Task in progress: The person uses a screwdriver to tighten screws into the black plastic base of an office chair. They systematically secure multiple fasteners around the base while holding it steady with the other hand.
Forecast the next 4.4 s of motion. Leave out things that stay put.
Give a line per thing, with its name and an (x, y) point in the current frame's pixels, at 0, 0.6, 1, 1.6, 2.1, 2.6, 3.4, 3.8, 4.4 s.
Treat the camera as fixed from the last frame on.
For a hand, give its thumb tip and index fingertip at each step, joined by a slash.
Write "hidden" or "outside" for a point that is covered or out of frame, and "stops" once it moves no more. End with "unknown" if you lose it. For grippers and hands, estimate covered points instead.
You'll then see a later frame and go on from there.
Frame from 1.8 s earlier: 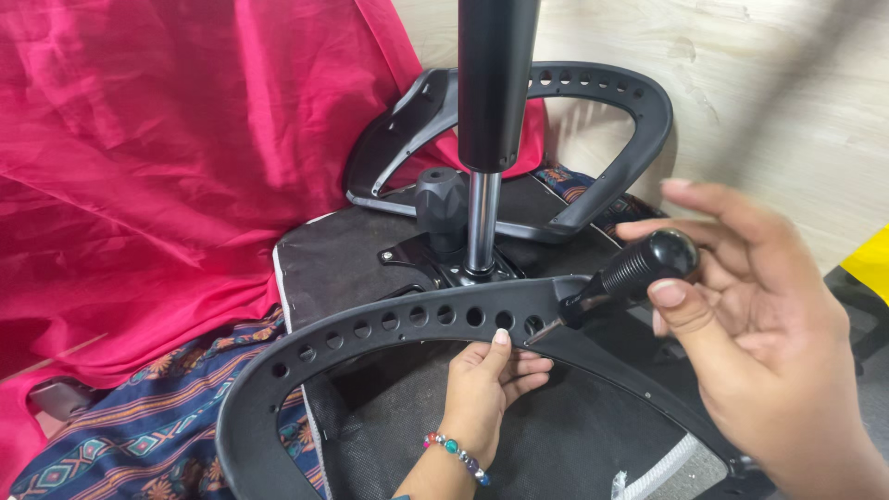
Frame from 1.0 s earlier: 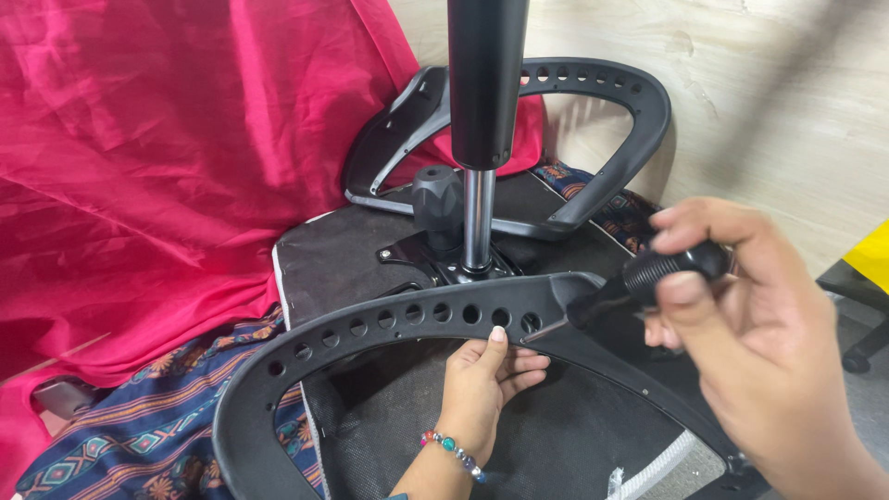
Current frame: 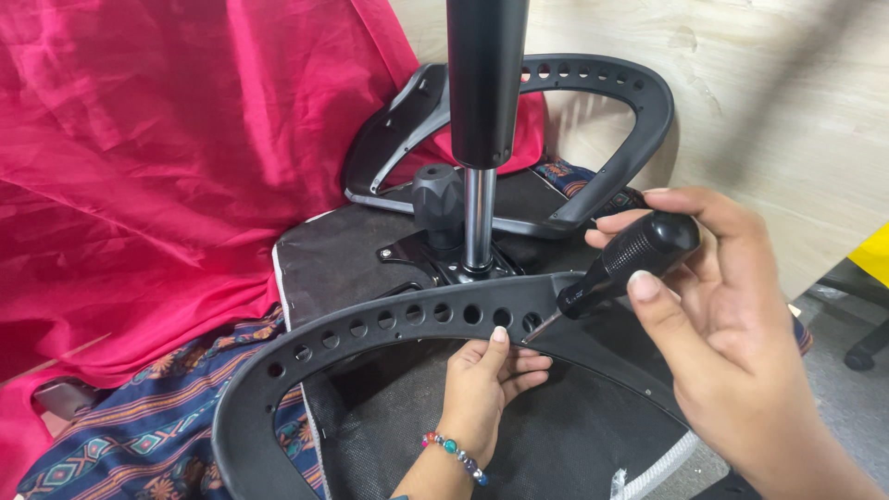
black-handled screwdriver: (611, 271) (610, 275) (614, 290) (629, 286) (608, 287) (574, 317) (632, 331) (713, 394) (563, 408)
left hand: (497, 326)/(521, 348) (498, 326)/(523, 349) (497, 326)/(523, 347) (496, 326)/(523, 348) (497, 327)/(522, 348) (498, 325)/(524, 349) (501, 327)/(526, 347) (501, 330)/(522, 352) (510, 334)/(538, 360)
right hand: (633, 287)/(663, 200) (622, 283)/(652, 190) (616, 281)/(631, 248) (642, 271)/(665, 232) (613, 293)/(617, 232) (602, 315)/(598, 252) (564, 338)/(563, 331) (631, 332)/(612, 352) (565, 441)/(580, 423)

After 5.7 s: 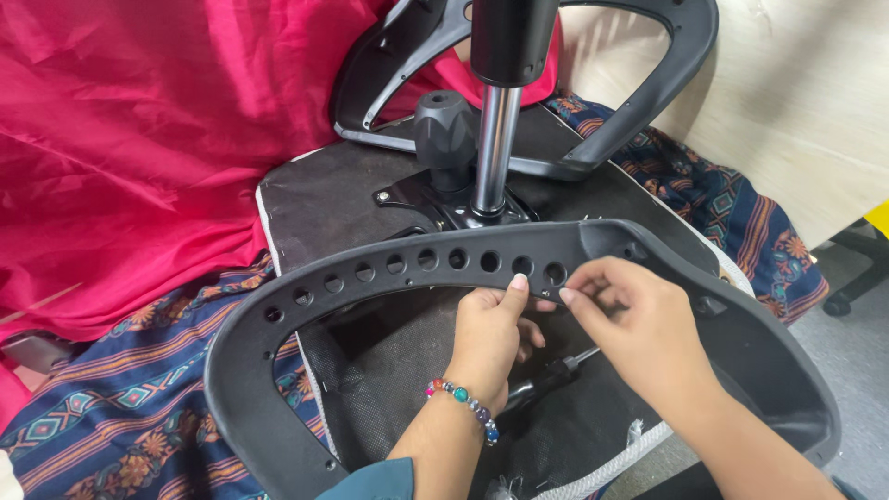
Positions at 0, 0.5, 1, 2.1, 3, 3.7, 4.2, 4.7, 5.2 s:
black-handled screwdriver: (545, 379) (545, 379) (545, 379) (545, 379) (545, 379) (537, 404) (578, 319) (720, 330) (689, 300)
black plastic armrest frame with holes: (506, 254) (508, 253) (503, 254) (502, 256) (499, 257) (501, 254) (487, 257) (406, 241) (363, 250)
small silver screw: (547, 293) (542, 296) (616, 226) hidden hidden hidden hidden hidden hidden
left hand: (519, 277)/(543, 308) (522, 275)/(540, 309) (517, 276)/(539, 308) (516, 277)/(538, 310) (511, 278)/(535, 308) (513, 276)/(540, 302) (493, 263)/(523, 296) (390, 247)/(437, 263) (361, 251)/(407, 258)
right hand: (567, 298)/(574, 289) (543, 304)/(555, 291) (619, 233)/(628, 228) (627, 242)/(630, 234) (539, 423)/(535, 374) (547, 399)/(535, 373) (564, 350)/(553, 305) (609, 304)/(625, 266) (618, 272)/(632, 248)

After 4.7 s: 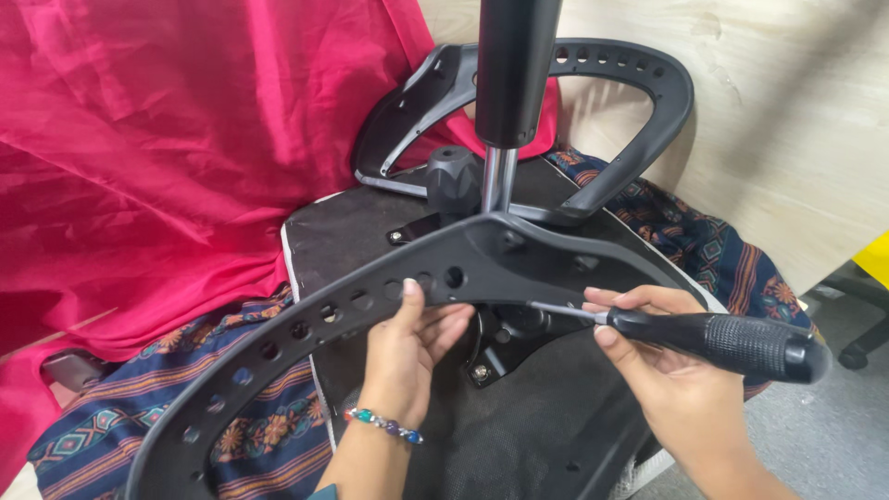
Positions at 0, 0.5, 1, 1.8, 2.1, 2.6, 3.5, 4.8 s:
black-handled screwdriver: (681, 332) (661, 314) (678, 307) (674, 251) (662, 234) (660, 238) (626, 200) (643, 201)
black plastic armrest frame with holes: (421, 276) (382, 283) stops
left hand: (407, 281)/(448, 297) (381, 284)/(421, 292) (486, 278)/(511, 290) (503, 276)/(535, 295) stops
right hand: (606, 332)/(618, 298) (613, 303)/(624, 282) (624, 301)/(638, 284) (609, 265)/(621, 251) (602, 254)/(613, 241) (603, 253)/(623, 240) (582, 243)/(581, 225) (610, 233)/(612, 208)

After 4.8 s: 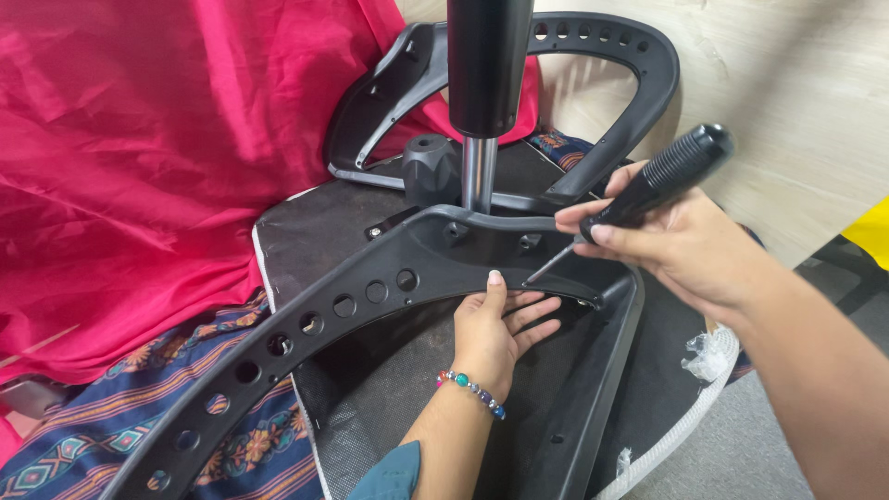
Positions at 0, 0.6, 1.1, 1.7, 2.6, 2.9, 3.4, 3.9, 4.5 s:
black-handled screwdriver: (633, 199) (631, 201) (637, 194) (643, 210) (635, 200) (637, 203) (642, 206) (645, 209) (660, 225)
right hand: (598, 228)/(599, 200) (607, 222)/(626, 137) (603, 202)/(617, 180) (652, 183)/(637, 192) (666, 186)/(693, 119) (675, 162)/(697, 126) (697, 150)/(694, 140) (691, 192)/(685, 165) (703, 189)/(714, 144)

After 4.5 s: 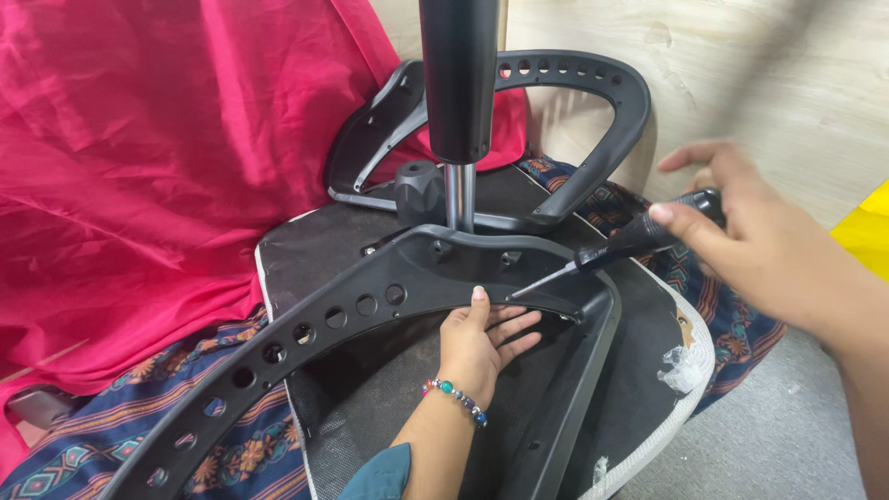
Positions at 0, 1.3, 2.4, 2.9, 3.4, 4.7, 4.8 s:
black-handled screwdriver: (629, 242) (590, 226) (601, 237) (587, 247) (613, 266) (710, 257) (683, 268)
small silver screw: (508, 299) (504, 299) (503, 300) (500, 300) (504, 300) (587, 223) (584, 217)
right hand: (664, 208)/(675, 168) (640, 214)/(645, 172) (659, 169)/(658, 170) (663, 196)/(672, 157) (658, 217)/(673, 243) (801, 254)/(766, 270) (756, 273)/(731, 289)

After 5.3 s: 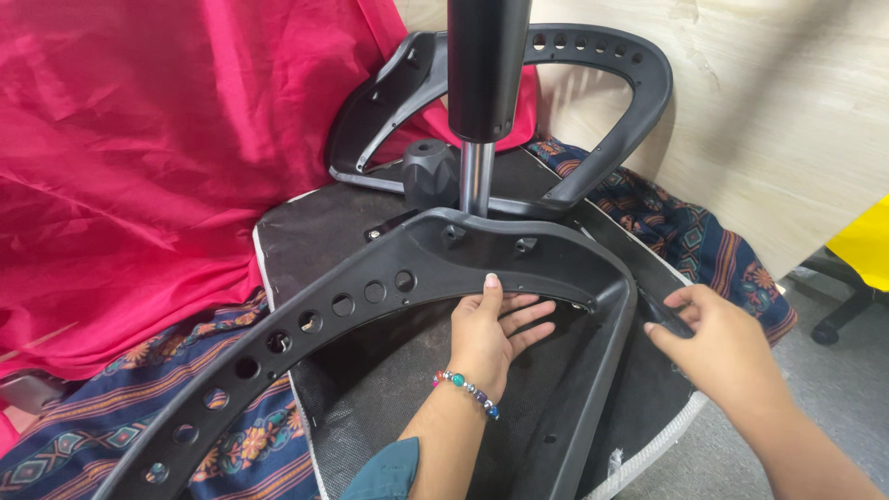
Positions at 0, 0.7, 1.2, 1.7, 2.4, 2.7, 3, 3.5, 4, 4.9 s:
black-handled screwdriver: (658, 308) (657, 322) (657, 322) (657, 322) (651, 305) (693, 263) (734, 259) (790, 258) (741, 262) (736, 259)
left hand: (488, 274)/(515, 293) (489, 276)/(520, 293) (489, 276)/(520, 293) (488, 277)/(521, 293) (485, 277)/(519, 296) (528, 275)/(549, 299) (549, 277)/(557, 293) (547, 276)/(560, 293) (544, 274)/(559, 294) (542, 278)/(559, 301)
right hand: (651, 332)/(677, 307) (582, 227)/(598, 224) (583, 221)/(589, 217) (593, 246)/(587, 237) (648, 309)/(673, 265) (706, 266)/(679, 256) (708, 278)/(718, 235) (834, 243)/(771, 249) (735, 241)/(715, 252) (729, 242)/(712, 254)

